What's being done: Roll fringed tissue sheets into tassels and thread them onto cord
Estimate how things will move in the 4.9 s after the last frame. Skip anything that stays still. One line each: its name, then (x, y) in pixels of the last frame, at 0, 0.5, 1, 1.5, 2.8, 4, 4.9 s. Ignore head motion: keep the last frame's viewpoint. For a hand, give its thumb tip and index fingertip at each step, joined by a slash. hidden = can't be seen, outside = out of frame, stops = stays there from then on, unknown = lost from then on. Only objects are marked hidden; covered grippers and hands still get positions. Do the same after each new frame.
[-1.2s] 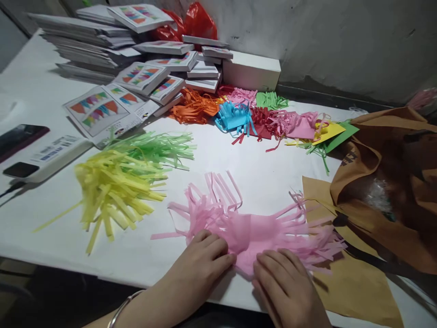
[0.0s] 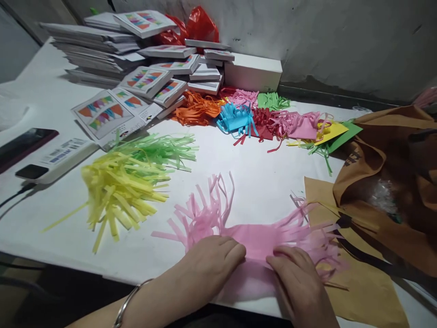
pink fringed tissue sheet: (255, 241) (250, 242) (251, 240) (253, 239) (244, 242) (240, 244) (240, 244)
left hand: (229, 262)/(238, 266) (222, 234)/(224, 243) (225, 233)/(226, 242) (226, 232)/(227, 241) (223, 240)/(221, 248) (233, 254)/(232, 258) (232, 248)/(231, 251)
right hand: (279, 270)/(266, 261) (272, 231)/(274, 241) (288, 260)/(283, 266) (325, 259)/(316, 243) (265, 235)/(268, 248) (250, 258)/(243, 257) (255, 254)/(248, 261)

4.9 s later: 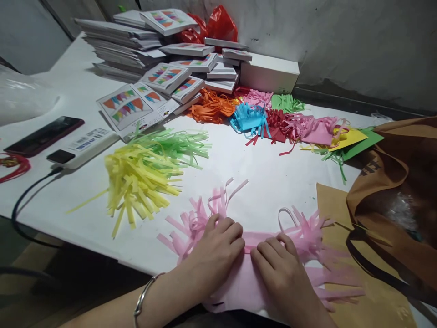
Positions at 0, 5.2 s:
pink fringed tissue sheet: (249, 244) (317, 321)
left hand: (241, 247)/(240, 250) outside/(312, 313)
right hand: (265, 257)/(257, 263) (319, 314)/(307, 318)

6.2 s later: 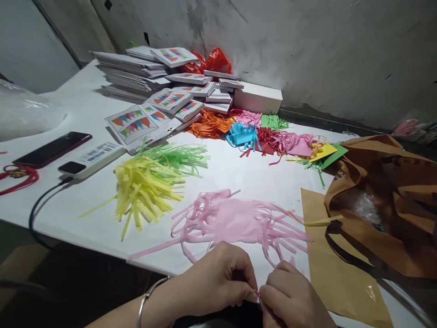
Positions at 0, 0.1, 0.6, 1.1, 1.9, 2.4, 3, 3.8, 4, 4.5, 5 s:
pink fringed tissue sheet: (259, 296) (260, 295) (260, 289) (258, 287) (247, 281) (160, 164) (133, 179) stops
pink fringed tissue sheet: (236, 221) (236, 221) (236, 221) (236, 221) (236, 221) (236, 221) (241, 233) (243, 233) (245, 233) (243, 230) (241, 235)
left hand: (255, 304)/(258, 302) (256, 303)/(260, 299) (254, 285)/(262, 290) (250, 279)/(257, 283) (245, 268)/(244, 281) (115, 170)/(76, 152) (222, 247)/(236, 241) (225, 226)/(221, 236) (228, 221)/(222, 230) (231, 224)/(234, 218) (224, 232)/(224, 241)
right hand: (272, 287)/(272, 315) (271, 288)/(270, 314) (267, 281)/(267, 303) (264, 279)/(261, 292) (255, 277)/(247, 280) (255, 251)/(243, 231) (306, 249)/(305, 239) (258, 232)/(259, 246) (263, 225)/(264, 238) (252, 240)/(243, 237) (259, 238)/(257, 246)

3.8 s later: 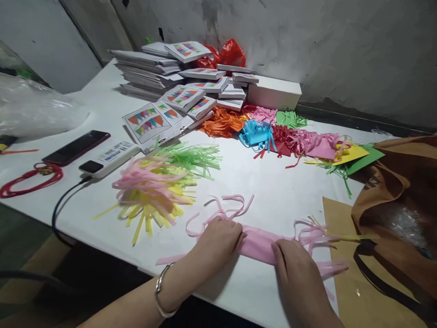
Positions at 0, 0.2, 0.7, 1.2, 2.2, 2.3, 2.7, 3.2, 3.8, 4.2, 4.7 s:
pink fringed tissue sheet: (258, 244) (259, 243) (257, 241) (255, 246) (252, 253) (255, 252) (257, 251) (249, 256) (260, 261) (261, 259) (262, 264)
left hand: (239, 235)/(234, 245) (242, 229)/(235, 238) (245, 234)/(249, 227) (238, 243)/(237, 252) (243, 252)/(238, 258) (241, 250)/(238, 257) (236, 241)/(237, 246) (246, 248)/(244, 257) (246, 249)/(244, 258) (248, 253)/(248, 259) (258, 261)/(263, 271)
right hand: (276, 247)/(276, 262) (281, 238)/(281, 253) (268, 255)/(258, 250) (276, 252)/(274, 261) (268, 257)/(263, 268) (274, 256)/(269, 264) (278, 246)/(272, 247) (257, 256)/(253, 267) (283, 275)/(273, 269) (280, 264)/(270, 267) (276, 273)/(263, 266)

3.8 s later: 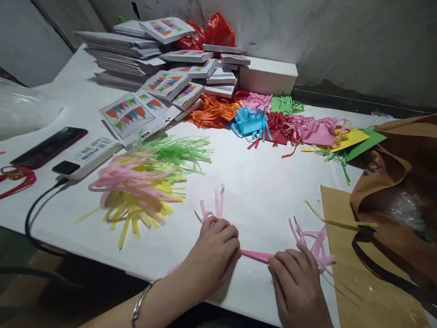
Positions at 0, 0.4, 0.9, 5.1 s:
left hand: (240, 245)/(238, 255) (242, 248)/(243, 255) (252, 258)/(258, 267) outside/(426, 239)
right hand: (279, 269)/(268, 263) (276, 258)/(266, 262) (271, 270)/(258, 263) unknown

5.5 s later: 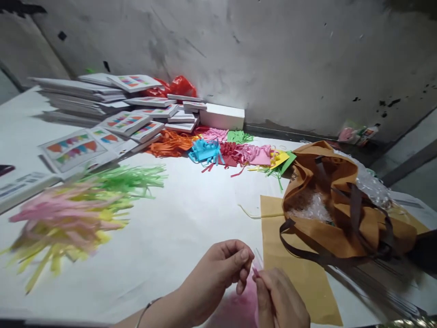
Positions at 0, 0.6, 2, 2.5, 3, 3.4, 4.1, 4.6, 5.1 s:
pink fringed tissue sheet: (249, 296) (225, 287) (226, 274) (68, 207) stops
left hand: (255, 250)/(250, 264) (209, 261)/(201, 281) (175, 267)/(175, 279) (29, 150)/(35, 146) (211, 165)/(211, 161) (219, 164)/(223, 157) (220, 163)/(220, 160) (234, 165)/(234, 168) (233, 163)/(234, 166)
right hand: (255, 279)/(247, 283) (212, 284)/(209, 298) unknown

